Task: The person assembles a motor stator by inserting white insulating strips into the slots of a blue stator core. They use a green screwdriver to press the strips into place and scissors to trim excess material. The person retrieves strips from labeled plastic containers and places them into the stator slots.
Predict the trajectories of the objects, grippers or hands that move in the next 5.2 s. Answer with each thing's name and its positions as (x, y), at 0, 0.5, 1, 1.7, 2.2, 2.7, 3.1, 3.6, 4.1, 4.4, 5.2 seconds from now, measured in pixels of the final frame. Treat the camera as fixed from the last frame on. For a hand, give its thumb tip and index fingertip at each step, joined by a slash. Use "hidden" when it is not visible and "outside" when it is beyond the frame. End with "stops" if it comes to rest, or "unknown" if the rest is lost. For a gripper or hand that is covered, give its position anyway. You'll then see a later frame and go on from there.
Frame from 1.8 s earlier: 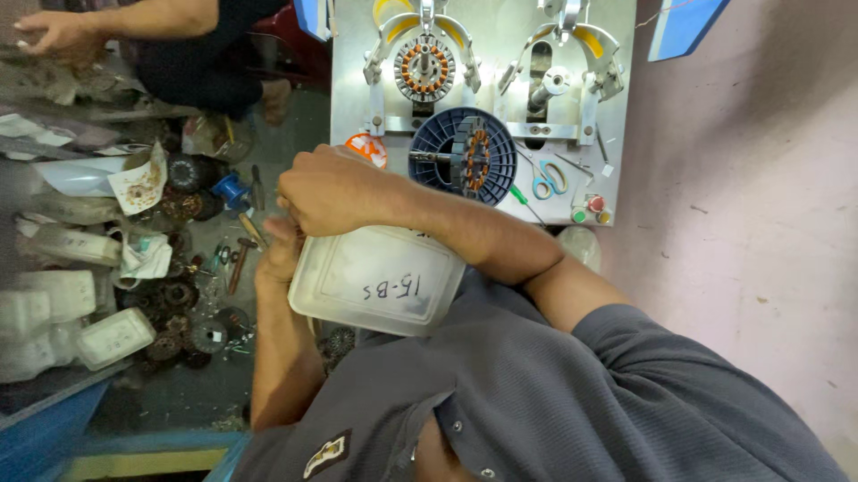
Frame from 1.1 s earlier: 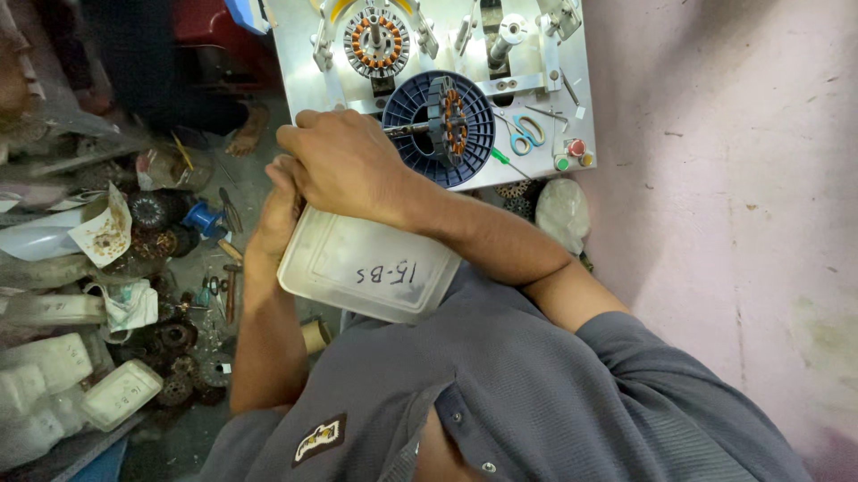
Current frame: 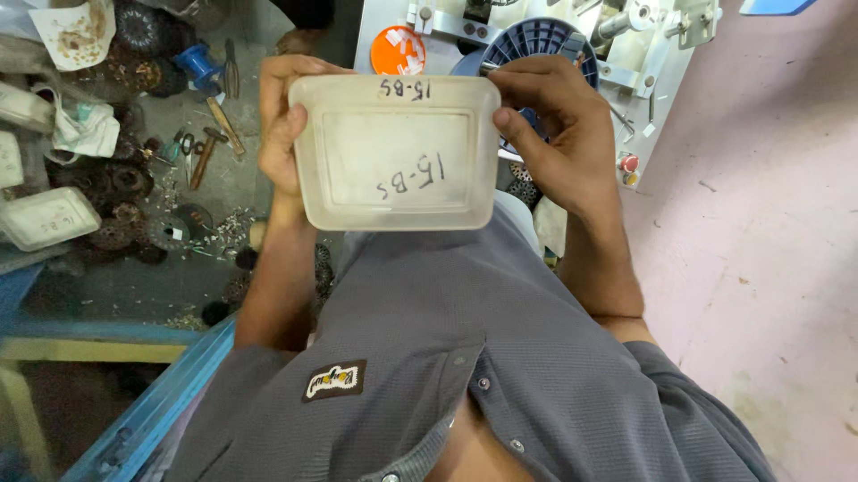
translucent plastic container marked 15-BS: (395, 154) (417, 169) (364, 110) (499, 212) (470, 212) (507, 185) (514, 178) (517, 207) (498, 224) (484, 229) (485, 238)
translucent lid marked 15-BS: (394, 154) (412, 162) (340, 101) (495, 219) (456, 234) (497, 203) (505, 195) (507, 227) (487, 245) (476, 247) (477, 254)
green screwdriver: (593, 149) (593, 149) (593, 149) (792, 93) (671, 144) (694, 132) (692, 130) (664, 108) (654, 125) (719, 136) (658, 124)
left hand: (298, 103)/(320, 70) (335, 76)/(355, 67) (271, 20)/(316, 36) (406, 150)/(437, 125) (453, 159)/(458, 158) (506, 179)/(564, 159) (510, 178)/(572, 152) (534, 184)/(591, 179) (529, 190)/(578, 189) (522, 178)/(562, 178) (537, 186)/(560, 193)
right hand: (497, 112)/(497, 80) (507, 140)/(509, 112) (645, 124)/(650, 119) (743, 108)/(812, 84) (613, 169)/(767, 71) (620, 149)/(804, 90) (616, 152)/(789, 86) (609, 147)/(706, 44) (607, 164)/(688, 62) (622, 160)/(772, 91) (610, 132)/(680, 52)

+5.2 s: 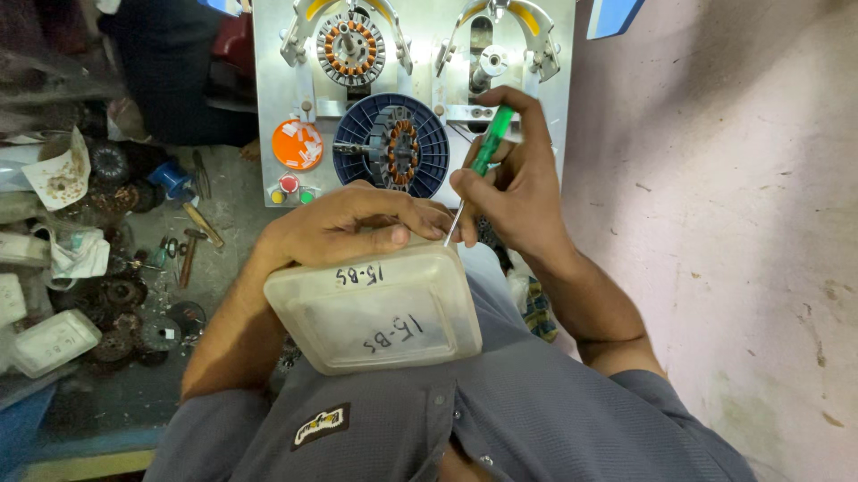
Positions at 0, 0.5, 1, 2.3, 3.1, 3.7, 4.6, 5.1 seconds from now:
translucent plastic container marked 15-BS: (378, 295) (383, 291) (377, 283) (361, 263) (344, 241) (365, 247) (374, 246) (370, 262)
translucent lid marked 15-BS: (374, 311) (382, 302) (375, 294) (354, 272) (339, 246) (362, 254) (362, 280) (360, 287)
green screwdriver: (483, 161) (481, 145) (476, 179) (494, 281) (520, 149) (518, 144) stops
left hand: (406, 237)/(436, 235) (411, 223)/(433, 228) (398, 216)/(431, 209) (335, 224)/(380, 203) (281, 189)/(342, 166) (357, 174)/(397, 162) (374, 205)/(400, 192) (360, 211)/(391, 211)
right hand: (459, 174)/(486, 99) (456, 162)/(494, 79) (445, 201)/(485, 112) (471, 275)/(533, 278) (517, 147)/(529, 141) (523, 150)/(524, 151) (401, 304)/(413, 232) (471, 293)/(414, 226)

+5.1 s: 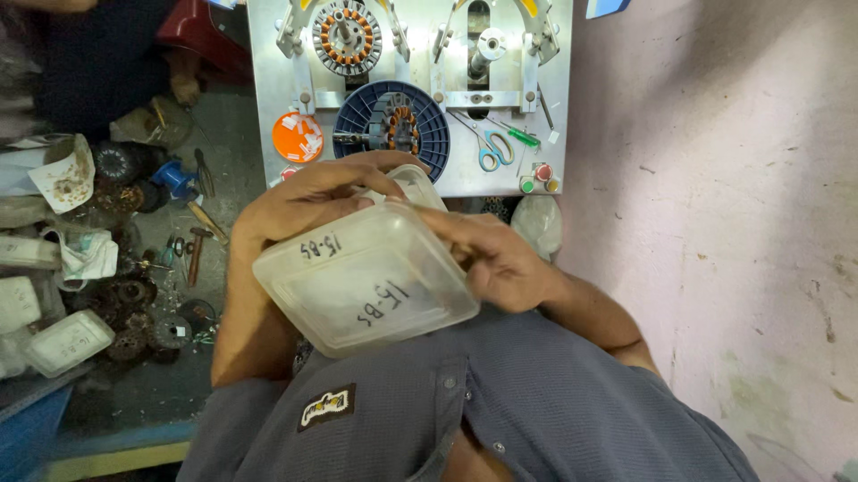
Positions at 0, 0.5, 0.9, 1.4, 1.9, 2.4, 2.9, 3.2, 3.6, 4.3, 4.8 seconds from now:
translucent plastic container marked 15-BS: (375, 254) (375, 253) (403, 251) (416, 244) (422, 221) (622, 90) (635, 65) (554, 30) outside outside outside
translucent lid marked 15-BS: (366, 280) (359, 276) (395, 260) (406, 260) (412, 286) (452, 210) (513, 53) (491, 5) outside outside hidden
left hand: (364, 203)/(395, 203) (324, 254)/(372, 211) (369, 239)/(375, 186) (338, 229)/(322, 210) (357, 312)/(340, 271) (357, 288)/(367, 285) (445, 116)/(465, 106) (458, 76)/(464, 65) (453, 51)/(446, 2) (464, 20)/outside (454, 22)/outside
right hand: (479, 283)/(420, 216) (430, 269)/(416, 167) (447, 258)/(457, 177) (459, 247)/(480, 179) (485, 237)/(510, 156) (722, 144)/(676, 91) (735, 111)/(702, 71) (639, 49)/(611, 30) (574, 17)/outside outside outside

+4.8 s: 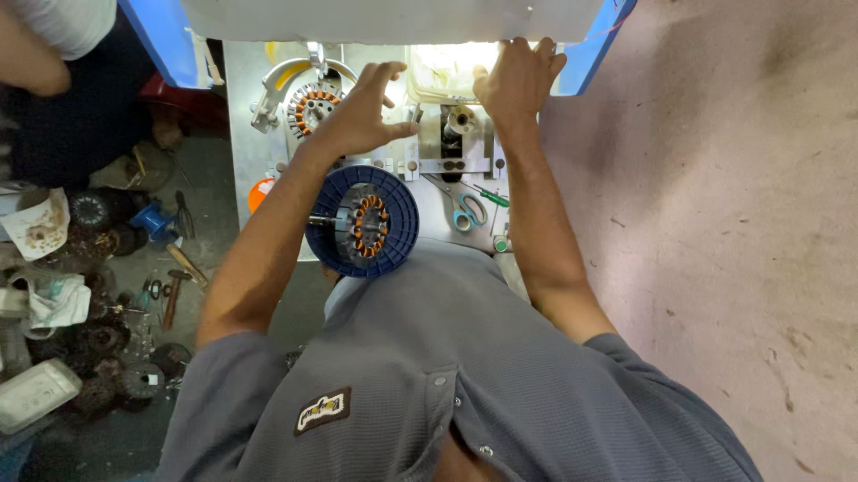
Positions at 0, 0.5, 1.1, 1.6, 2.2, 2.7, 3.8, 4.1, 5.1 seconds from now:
small white insulating strip: hidden hidden (348, 222) (280, 272) (274, 272) (270, 244) (273, 243) (274, 244) hidden
blue stator core with copper coils and shaft: (363, 225) (363, 225) (363, 225) (363, 225) (363, 225) (341, 221) (333, 225) (329, 228) (316, 223)
left hand: (418, 132)/(404, 66) (361, 176)/(347, 122) (332, 233)/(332, 220) (271, 283)/(261, 270) (263, 274)/(255, 269) (257, 248)/(248, 232) (253, 242)/(259, 236) (253, 240)/(255, 237) (260, 243)/(255, 241)
right hand: (484, 69)/(503, 57) (505, 72)/(501, 60) (369, 226)/(366, 210) (291, 280)/(296, 269) (282, 275)/(281, 257) (279, 248)/(271, 234) (280, 243)/(279, 235) (279, 244)/(276, 240) (288, 247)/(284, 244)

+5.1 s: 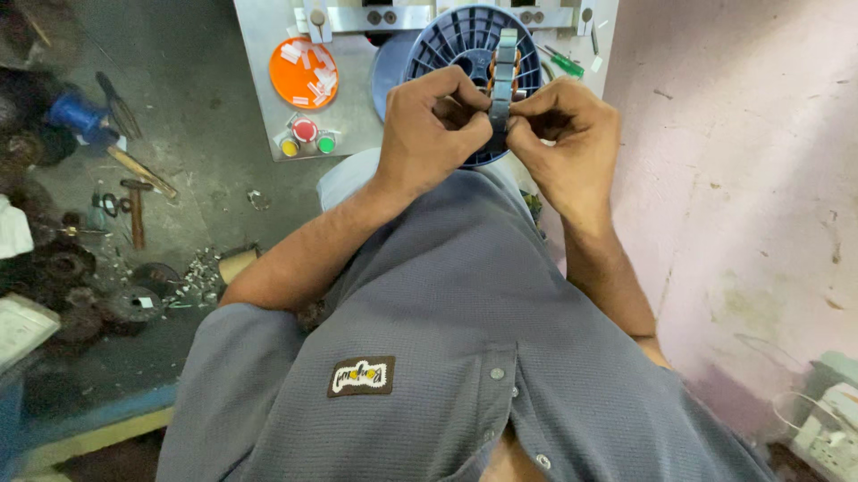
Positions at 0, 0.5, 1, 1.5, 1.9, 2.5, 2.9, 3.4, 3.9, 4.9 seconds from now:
blue-handled scissors: (547, 77) (547, 77) (547, 77) (547, 77) (541, 88) (576, 162) (525, 190) (526, 195) (538, 194) (559, 113)
small white insulating strip: hidden hidden hidden (530, 174) (520, 149) (510, 89) (525, 80) (517, 80) (520, 86) (538, 158)
blue stator core with copper coils and shaft: (503, 86) (518, 96) (521, 100) (523, 124) stops
left hand: (487, 113)/(479, 111) (490, 120)/(488, 111) (487, 126)/(479, 116) (535, 196)/(533, 160) (527, 161)/(516, 134) (519, 94)/(516, 60) (532, 85)/(533, 47) (526, 82)/(526, 59) (533, 90)/(531, 67) (516, 162)/(526, 145)
right hand: (517, 117)/(520, 113) (517, 132)/(526, 118) (527, 130)/(533, 120) (544, 176)/(549, 172) (557, 97)/(567, 84) (565, 176)/(571, 160) (500, 244)/(510, 208) (501, 242)/(512, 210) (514, 238)/(524, 209) (538, 166)/(569, 165)

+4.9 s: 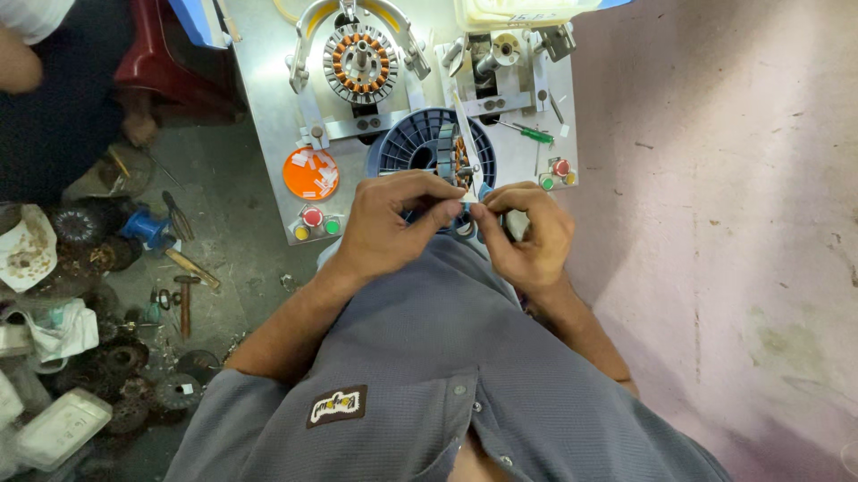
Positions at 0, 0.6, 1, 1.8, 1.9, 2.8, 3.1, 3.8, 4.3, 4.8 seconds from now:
small white insulating strip: (469, 197) (466, 204) (457, 210) (457, 165) (453, 160) (462, 177) (468, 181) hidden hidden hidden
blue stator core with copper coils and shaft: (452, 157) (452, 157) (452, 157) (443, 169) (442, 170) (452, 168) (457, 186) (456, 176) (459, 173) (466, 177)
left hand: (452, 202)/(457, 187) (460, 208)/(457, 195) (450, 220)/(447, 213) (431, 186)/(427, 160) (430, 187)/(428, 162) (442, 185)/(439, 174) (440, 183)/(444, 172) (443, 180)/(443, 175) (449, 182)/(446, 174) (455, 178)/(452, 178)
right hand: (474, 204)/(494, 198) (473, 210)/(477, 201) (458, 213)/(464, 210) (460, 169)/(460, 152) (458, 163)/(458, 149) (464, 179)/(467, 167) (476, 183)/(475, 171) (468, 179)/(467, 168) (477, 173)/(479, 170) (487, 182)/(486, 178)

